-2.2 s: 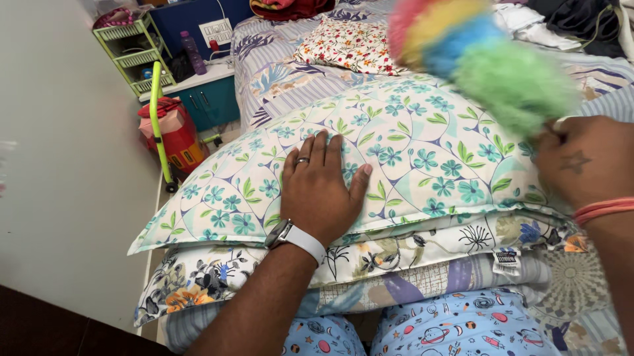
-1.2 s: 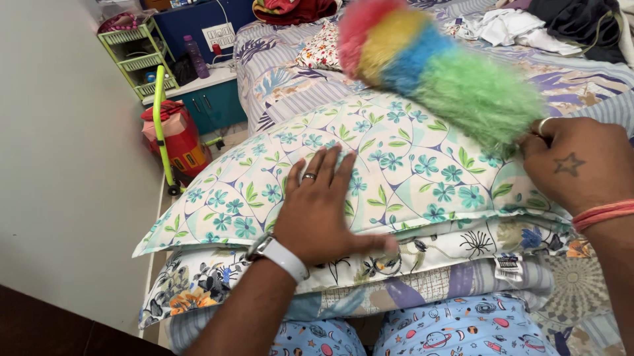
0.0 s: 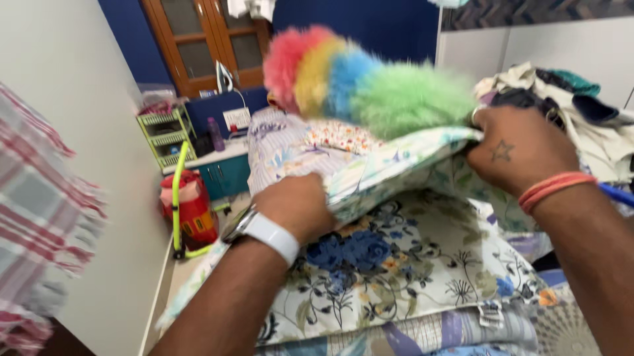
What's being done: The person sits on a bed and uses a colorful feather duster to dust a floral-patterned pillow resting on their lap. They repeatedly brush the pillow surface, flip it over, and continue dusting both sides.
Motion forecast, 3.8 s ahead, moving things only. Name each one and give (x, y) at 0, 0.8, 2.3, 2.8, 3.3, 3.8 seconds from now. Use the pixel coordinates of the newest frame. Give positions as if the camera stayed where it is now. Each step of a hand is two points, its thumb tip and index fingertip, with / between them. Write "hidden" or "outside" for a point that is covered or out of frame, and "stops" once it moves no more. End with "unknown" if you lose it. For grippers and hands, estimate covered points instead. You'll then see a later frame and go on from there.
rainbow feather duster: (371, 91) hidden (365, 181) (416, 162) (323, 194) (428, 157)
white pillow with teal flowers: (367, 183) (349, 175) (343, 255) stops
left hand: (334, 209)/(323, 186) (327, 50)/(301, 48) (323, 222)/(304, 210) (323, 223)/(304, 211) (321, 225)/(304, 217) (323, 223)/(304, 211)

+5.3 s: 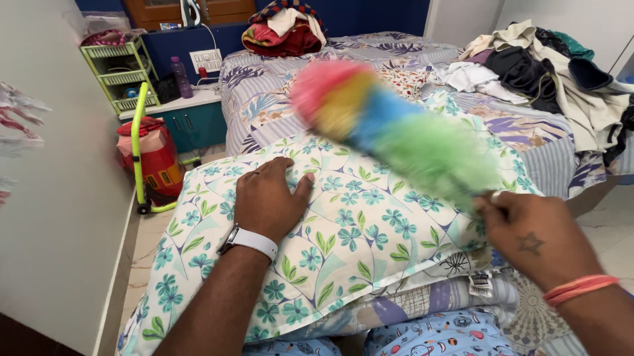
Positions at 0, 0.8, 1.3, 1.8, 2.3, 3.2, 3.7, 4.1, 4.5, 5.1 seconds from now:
rainbow feather duster: (396, 132) (406, 129) (355, 135) (288, 62) (330, 144) (455, 111) (313, 142) (403, 116) (441, 117) (348, 136)
white pillow with teal flowers: (339, 220) (339, 220) (346, 207) (333, 198) (332, 208) (325, 202) stops
left hand: (309, 177)/(290, 165) (383, 245)/(358, 168) (388, 217)/(364, 174) (345, 147)/(307, 117) (382, 211)/(351, 178) (386, 215)/(345, 162) (381, 219)/(337, 197) (384, 212)/(342, 164) stops
right hand: (477, 205)/(489, 216) (479, 211)/(498, 213) (463, 189)/(474, 183) (442, 86)/(437, 81) (445, 171)/(444, 152) (513, 171)/(527, 177) (402, 195)/(407, 194) (484, 183)/(495, 186) (497, 186)/(509, 191) (438, 185)/(445, 183)

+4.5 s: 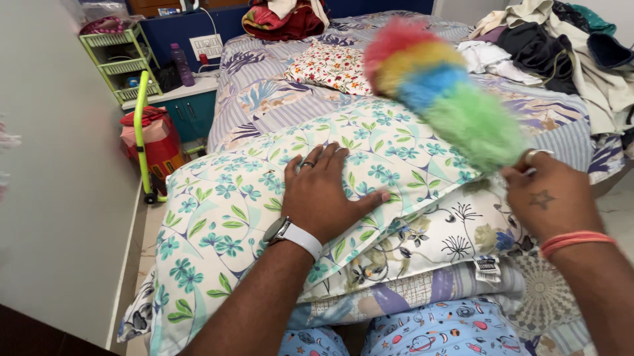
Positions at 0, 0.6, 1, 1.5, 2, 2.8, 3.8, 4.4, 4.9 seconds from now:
rainbow feather duster: (446, 99) (347, 120) (461, 93) (334, 119) (399, 100) (310, 127) (392, 119) (404, 127) (428, 119)
left hand: (386, 197)/(342, 150) (386, 198)/(343, 155) (384, 198)/(341, 150) (384, 199)/(340, 156) (384, 197)/(341, 151) (373, 202)/(334, 187) (380, 195)/(342, 153) stops
right hand: (505, 171)/(517, 176) (441, 171)/(449, 169) (526, 145)/(542, 153) (413, 177)/(418, 178) (488, 163)/(487, 162) (395, 194)/(401, 200) (466, 204)/(476, 218) (506, 212)/(512, 219) (492, 217)/(501, 230)

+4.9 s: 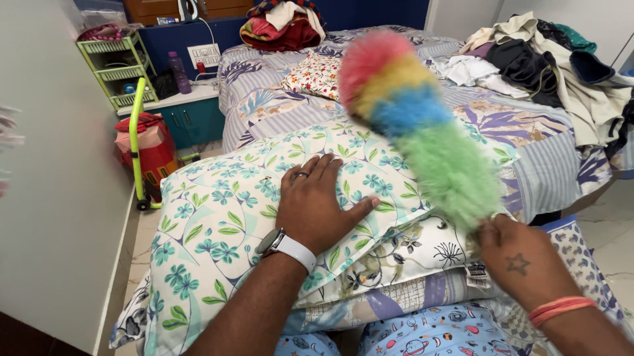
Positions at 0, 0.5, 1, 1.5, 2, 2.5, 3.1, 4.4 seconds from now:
rainbow feather duster: (421, 129) (343, 152) (442, 116) (321, 152) (468, 113) (338, 138) (353, 128) (336, 125)
left hand: (373, 203)/(336, 160) (367, 210)/(334, 188) (370, 203)/(335, 161) (366, 212)/(339, 194) (369, 203)/(335, 162) (367, 208)/(336, 173) (366, 200)/(335, 161) (297, 201)/(256, 173)
right hand: (482, 224)/(491, 237) (442, 227)/(452, 234) (540, 167)/(548, 176) (426, 191)/(443, 202) (542, 157)/(557, 162) (423, 189)/(440, 200) (443, 177)/(450, 181) (421, 183)/(430, 192)

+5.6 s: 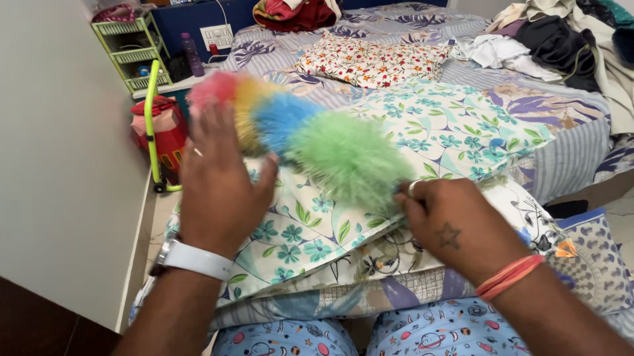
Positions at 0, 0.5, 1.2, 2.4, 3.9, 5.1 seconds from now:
rainbow feather duster: (305, 138) (409, 101) (462, 94) (367, 111) (373, 107) (412, 95)
left hand: (271, 166)/(231, 126) (359, 152)/(311, 110) (425, 162)/(380, 127) (329, 168)/(278, 125) (418, 181)/(379, 153) (391, 164)/(349, 124)
right hand: (397, 194)/(411, 209) (494, 169)/(503, 174) (531, 168)/(541, 175) (447, 178)/(458, 190) (461, 172)/(467, 172) (483, 169)/(495, 183)

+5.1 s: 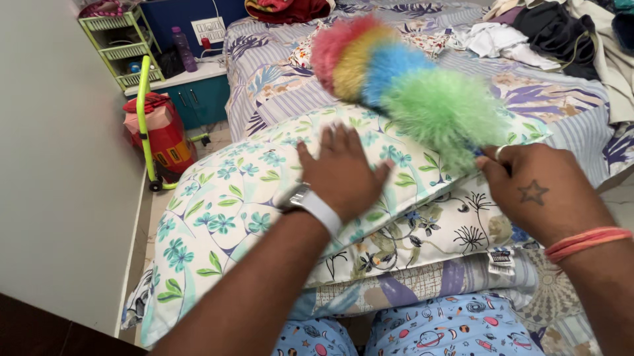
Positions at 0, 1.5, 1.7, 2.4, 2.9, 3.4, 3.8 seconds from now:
rainbow feather duster: (408, 87) (459, 81) (409, 91) (320, 124) (449, 79) (244, 165) (369, 102)
left hand: (386, 160)/(343, 118) (269, 171)/(237, 157) (268, 173)/(237, 159) (265, 174)/(235, 160) (265, 173)/(233, 159) (265, 186)/(252, 165) (264, 175)/(233, 161)
right hand: (482, 162)/(494, 177) (535, 155)/(544, 165) (481, 162)/(490, 175) (422, 179)/(436, 193) (523, 155)/(534, 152) (365, 218)/(368, 216) (470, 168)/(475, 167)

